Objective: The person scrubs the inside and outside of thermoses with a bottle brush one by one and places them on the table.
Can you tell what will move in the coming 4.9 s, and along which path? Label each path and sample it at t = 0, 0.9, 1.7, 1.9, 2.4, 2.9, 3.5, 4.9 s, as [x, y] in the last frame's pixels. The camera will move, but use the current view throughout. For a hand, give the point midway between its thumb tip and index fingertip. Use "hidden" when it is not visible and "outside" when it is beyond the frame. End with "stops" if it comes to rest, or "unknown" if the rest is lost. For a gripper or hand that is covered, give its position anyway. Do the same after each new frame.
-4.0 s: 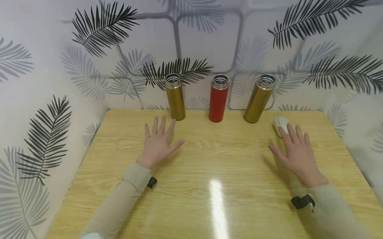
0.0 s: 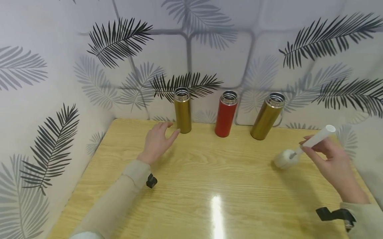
white sponge bottle brush: [306, 145] [296, 147] [297, 147] [297, 147] [298, 146] [297, 147] [295, 147] [290, 143]
gold thermos: [183, 111] [183, 111] [183, 111] [183, 111] [183, 111] [183, 111] [187, 116] [212, 146]
left hand: [178, 127] [179, 111] [180, 104] [180, 103] [182, 100] [184, 101] [189, 105] [215, 135]
right hand: [297, 143] [287, 143] [289, 144] [288, 143] [290, 143] [288, 144] [286, 143] [281, 139]

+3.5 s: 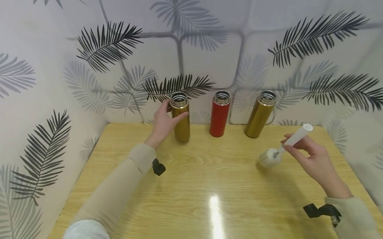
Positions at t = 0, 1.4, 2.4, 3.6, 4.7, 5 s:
white sponge bottle brush: [287, 145] [281, 140] [287, 112] [256, 104] [238, 103] [238, 104]
gold thermos: [181, 118] [207, 146] [213, 149] stops
left hand: [182, 107] [209, 136] [213, 139] stops
right hand: [278, 141] [273, 136] [282, 109] [256, 99] [236, 104] [236, 103]

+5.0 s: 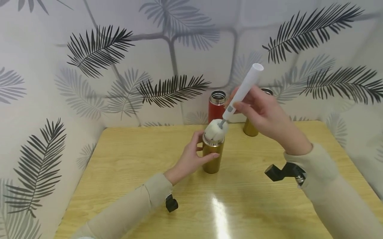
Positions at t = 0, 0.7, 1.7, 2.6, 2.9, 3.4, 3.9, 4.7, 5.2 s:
white sponge bottle brush: [233, 104] [230, 105] [228, 110] [227, 109] [227, 112] [232, 112] [231, 117] [224, 130] [234, 123]
gold thermos: [212, 151] [213, 150] [212, 152] [213, 151] [212, 151] [214, 151] [211, 145] [213, 138] [210, 140]
right hand: [231, 103] [227, 104] [225, 108] [229, 95] [230, 98] [235, 98] [234, 105] [230, 119] [244, 109]

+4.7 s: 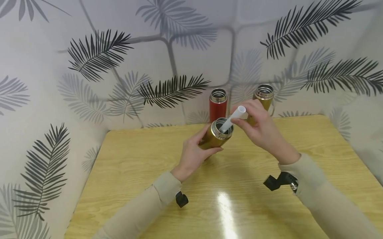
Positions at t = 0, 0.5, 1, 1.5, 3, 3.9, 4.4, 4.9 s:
white sponge bottle brush: [224, 127] [234, 121] [226, 131] [228, 132] [231, 132] [252, 118] [261, 112] [269, 109]
right hand: [230, 117] [244, 106] [233, 120] [235, 123] [236, 121] [264, 102] [276, 97] [287, 94]

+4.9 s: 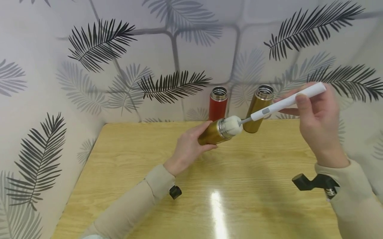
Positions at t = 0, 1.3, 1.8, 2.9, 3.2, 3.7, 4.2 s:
white sponge bottle brush: [271, 109] hidden [280, 101] [270, 108] [271, 112] [274, 113] [270, 111]
gold thermos: [215, 133] [204, 131] [209, 133] [207, 133] [206, 131] [206, 129] [208, 133]
left hand: [215, 134] [204, 131] [207, 133] [205, 134] [204, 133] [204, 130] [207, 132]

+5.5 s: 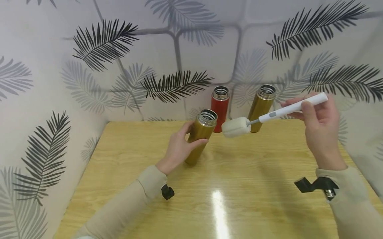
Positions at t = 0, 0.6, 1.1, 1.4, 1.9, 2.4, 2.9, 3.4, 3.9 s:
white sponge bottle brush: [275, 114] [273, 113] [271, 108] [272, 108] [267, 106] [255, 113] [252, 119] [247, 121] [242, 136]
gold thermos: [200, 137] [200, 136] [199, 134] [199, 134] [199, 133] [198, 129] [201, 130] [205, 133] [204, 131]
left hand: [203, 130] [202, 128] [201, 124] [201, 123] [200, 121] [197, 117] stops
right hand: [293, 102] [294, 104] [295, 103] [296, 104] [292, 108] [278, 121] [264, 123] [256, 127] [254, 139]

